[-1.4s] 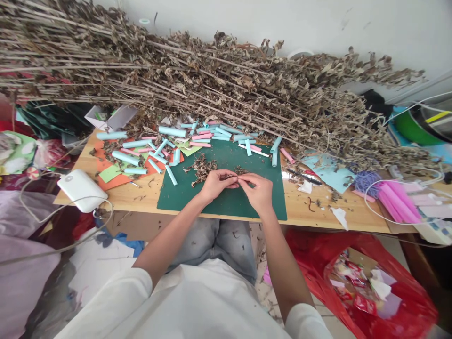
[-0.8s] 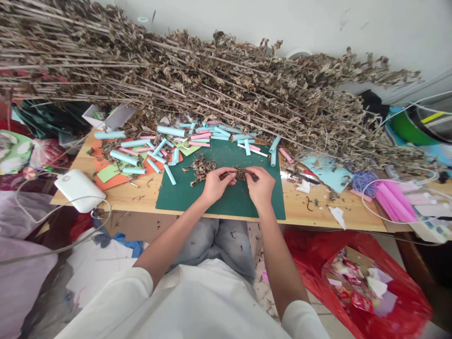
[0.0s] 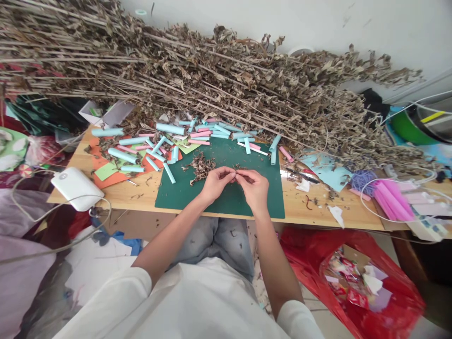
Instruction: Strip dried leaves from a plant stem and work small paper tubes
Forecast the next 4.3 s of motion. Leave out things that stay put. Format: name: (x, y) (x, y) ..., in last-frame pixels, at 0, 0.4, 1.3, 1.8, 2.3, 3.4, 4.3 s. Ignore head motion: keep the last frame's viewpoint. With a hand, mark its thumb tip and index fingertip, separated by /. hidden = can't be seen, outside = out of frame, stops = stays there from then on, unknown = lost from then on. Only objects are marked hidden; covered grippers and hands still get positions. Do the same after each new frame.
right hand: (237, 175)/(237, 170) (237, 176)/(237, 171) (240, 173)/(240, 172) (246, 174)/(241, 165) (242, 174)/(236, 173) (248, 170)/(244, 164) (242, 168)/(241, 168)

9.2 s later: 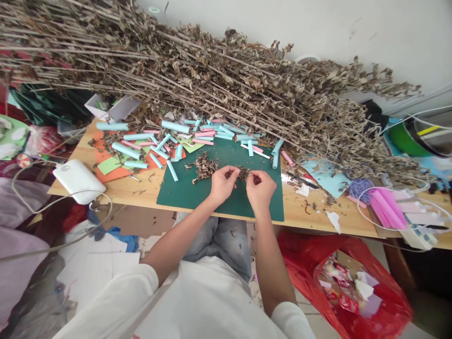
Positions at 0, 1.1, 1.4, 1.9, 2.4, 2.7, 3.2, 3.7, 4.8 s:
right hand: (251, 174)/(247, 174) (246, 176)/(242, 176) (248, 176)/(242, 171) (240, 178)/(236, 172) (244, 177)/(239, 176) stops

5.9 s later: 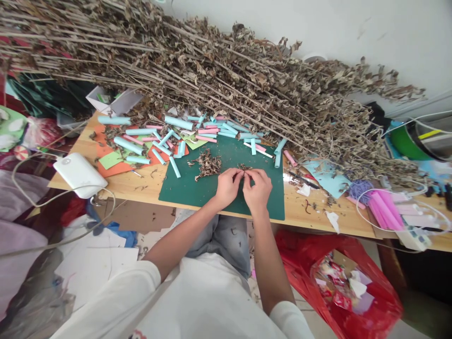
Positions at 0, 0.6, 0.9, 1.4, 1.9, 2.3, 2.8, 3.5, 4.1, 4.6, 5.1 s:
small dried leaf sprig: hidden hidden hidden hidden hidden hidden (214, 165) (231, 170) (240, 172) (241, 177) (239, 177)
left hand: (242, 173)/(246, 175) (241, 172)/(246, 173) (244, 175)/(247, 177) (230, 178)/(233, 166) (198, 178)/(197, 173) (190, 171)/(193, 167) (209, 152)/(207, 149) (226, 151)/(223, 148) (241, 173)/(237, 174) (240, 181)/(239, 176) (242, 180)/(240, 176)
right hand: (247, 174)/(243, 173) (247, 174)/(243, 171) (250, 174)/(247, 173) (255, 175)/(249, 169) (218, 168)/(214, 164) (220, 168)/(217, 165) (216, 168)/(211, 163) (230, 172)/(229, 164) (244, 175)/(241, 171) (242, 178)/(241, 175) (241, 178)/(239, 175)

